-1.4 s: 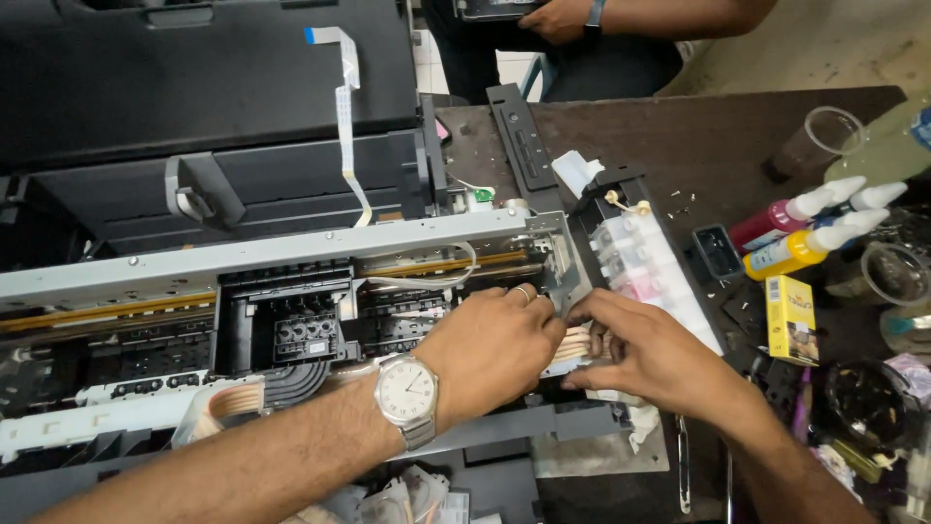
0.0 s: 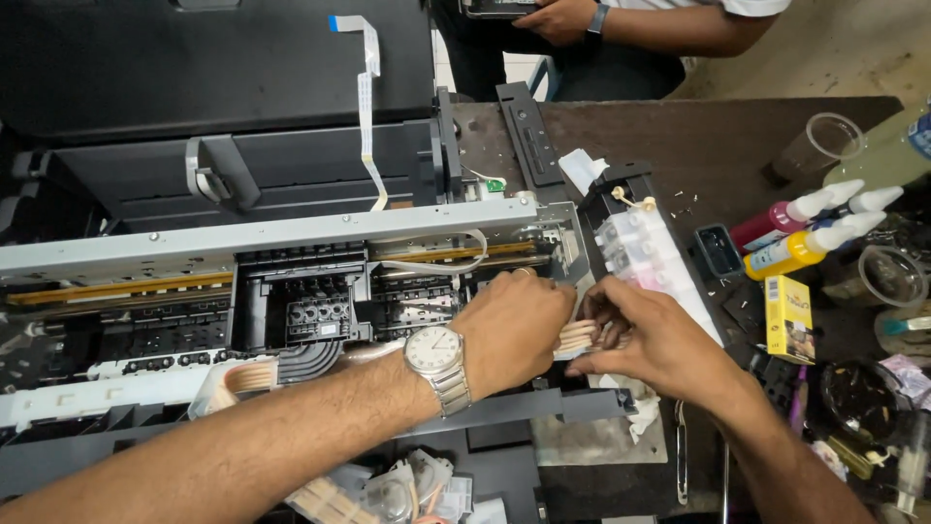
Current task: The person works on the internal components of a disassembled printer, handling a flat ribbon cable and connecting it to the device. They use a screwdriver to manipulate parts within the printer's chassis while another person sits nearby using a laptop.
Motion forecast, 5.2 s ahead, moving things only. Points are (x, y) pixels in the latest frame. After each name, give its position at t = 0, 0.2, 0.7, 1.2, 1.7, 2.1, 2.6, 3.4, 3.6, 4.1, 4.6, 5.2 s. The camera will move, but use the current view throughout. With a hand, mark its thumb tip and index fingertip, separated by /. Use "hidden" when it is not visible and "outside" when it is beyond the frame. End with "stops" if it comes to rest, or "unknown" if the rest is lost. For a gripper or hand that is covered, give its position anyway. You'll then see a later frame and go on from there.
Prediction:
left hand: (549, 347)/(542, 323) (548, 344)/(542, 322) (541, 349)/(544, 326) (590, 361)/(567, 325) (579, 361)/(557, 326) (546, 335)/(539, 331) (546, 330)/(540, 329) (534, 333)/(540, 331) (535, 331)/(540, 326) (540, 329)/(542, 327) (534, 322)/(529, 313) (548, 344)/(535, 306)
right hand: (578, 374)/(589, 320) (577, 372)/(586, 315) (579, 372)/(589, 321) (581, 367)/(589, 315) (580, 368)/(591, 323) (577, 369)/(579, 324) (579, 365)/(579, 319) (578, 364)/(579, 322) (575, 365)/(576, 324) (573, 365)/(578, 325) (577, 364)/(559, 331) (577, 365)/(550, 326)

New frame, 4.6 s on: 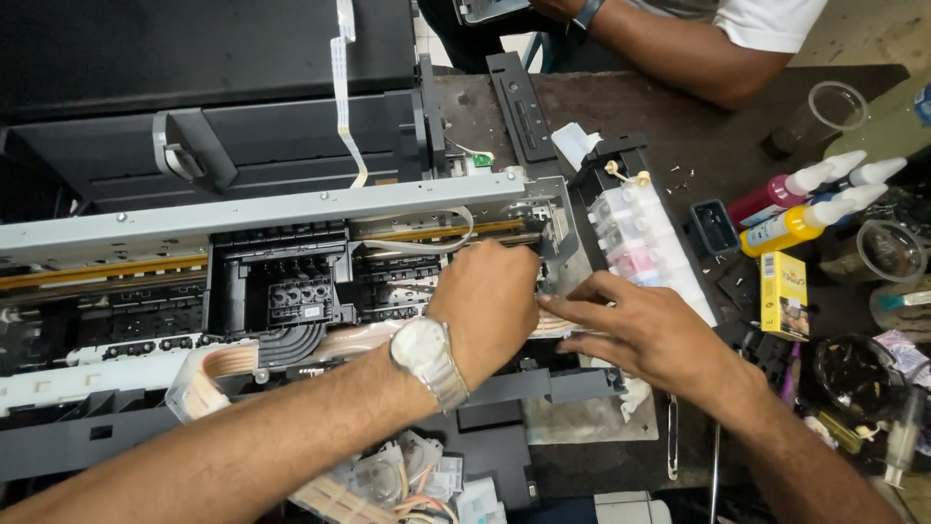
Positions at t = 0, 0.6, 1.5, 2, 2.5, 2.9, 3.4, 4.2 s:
flat ribbon of beige ink tubes: (551, 323) (549, 324) (547, 316) (547, 315) (547, 314) (546, 321) (561, 320) (573, 316)
left hand: (522, 301)/(518, 292) (537, 323)/(523, 284) (539, 329)/(532, 306) (545, 337)/(534, 308) (544, 327)/(534, 309) (543, 309)/(534, 309) (543, 309)/(524, 315) (561, 346)/(554, 314)
right hand: (565, 343)/(547, 310) (565, 344)/(538, 305) (563, 347)/(540, 299) (560, 346)/(557, 304) (561, 344)/(560, 303) (559, 347)/(558, 304) (648, 346)/(634, 285) (591, 347)/(589, 311)

